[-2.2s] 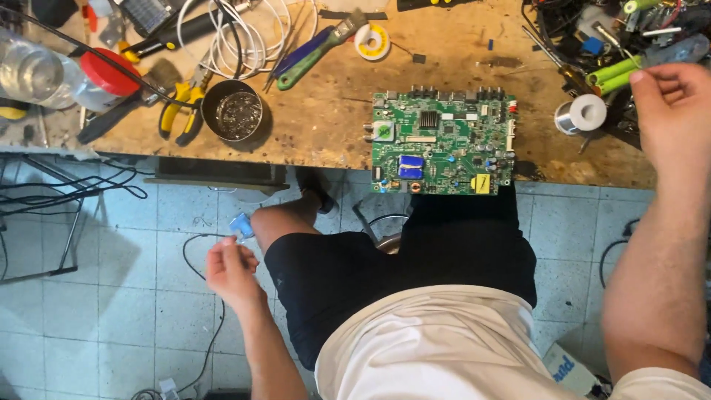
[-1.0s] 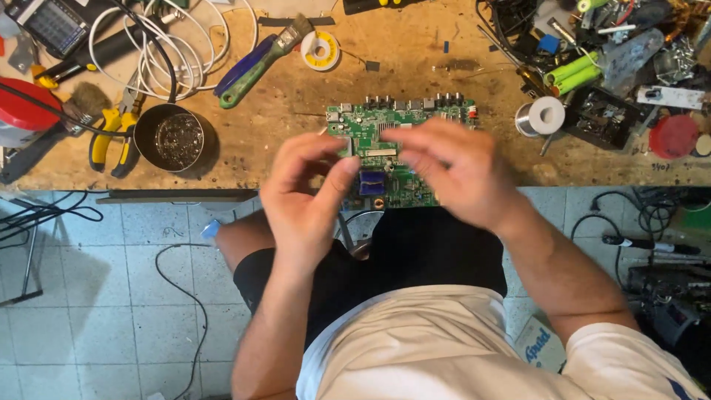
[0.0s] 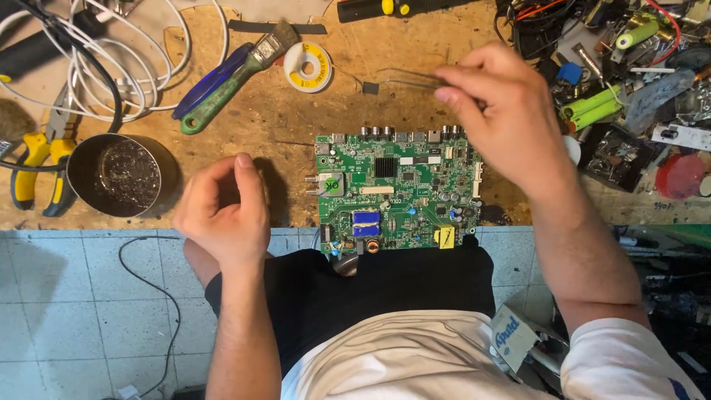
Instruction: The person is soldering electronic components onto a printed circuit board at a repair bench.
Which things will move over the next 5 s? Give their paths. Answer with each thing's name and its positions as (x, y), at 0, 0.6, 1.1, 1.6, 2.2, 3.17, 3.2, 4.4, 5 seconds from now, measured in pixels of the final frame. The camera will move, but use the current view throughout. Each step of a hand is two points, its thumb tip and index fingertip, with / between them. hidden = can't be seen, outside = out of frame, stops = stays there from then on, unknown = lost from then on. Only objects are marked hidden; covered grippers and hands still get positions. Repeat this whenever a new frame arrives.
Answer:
metal tweezers: (428, 81) (416, 95) (415, 96) (407, 148) (406, 171) stops
small black IC chip: (370, 88) (370, 88) (370, 91) (360, 153) (360, 175) stops
right hand: (438, 95)/(435, 73) (426, 103)/(423, 82) (428, 102)/(425, 84) (420, 158)/(416, 148) (418, 181)/(412, 172) stops

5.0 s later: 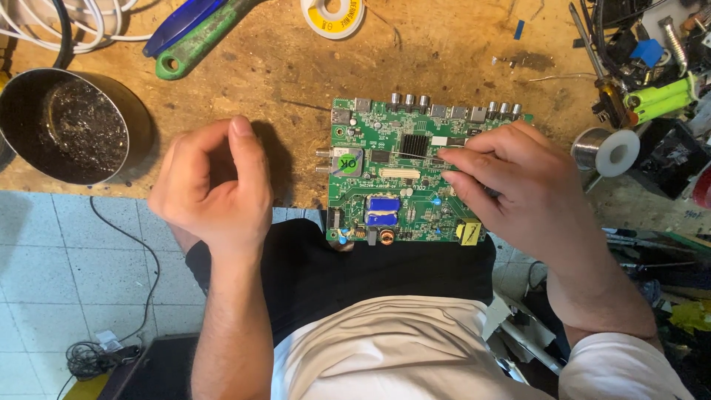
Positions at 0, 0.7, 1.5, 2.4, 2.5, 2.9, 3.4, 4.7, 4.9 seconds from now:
metal tweezers: (434, 157) (435, 157) (452, 147) (438, 165) (437, 165) (444, 159) stops
right hand: (448, 172)/(442, 158) (450, 174)/(442, 158) (468, 160)/(459, 148) (447, 174)/(442, 164) (448, 175)/(441, 163) (456, 176)/(449, 157) stops

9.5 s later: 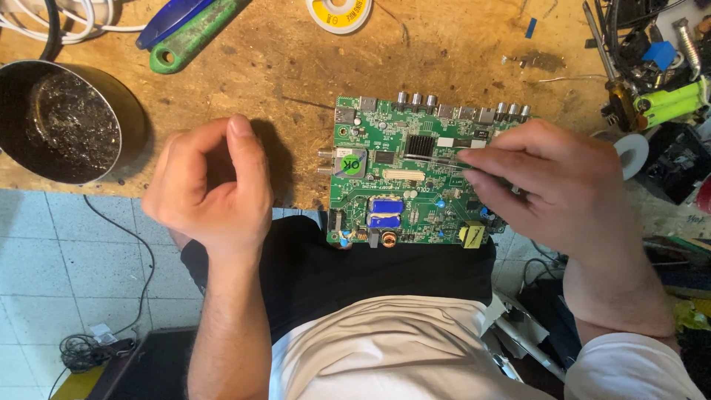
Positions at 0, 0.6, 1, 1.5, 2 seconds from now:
right hand: (468, 178)/(463, 157) (464, 179)/(456, 161) (462, 179)/(456, 162) (466, 175)/(455, 166) (464, 174)/(455, 169)

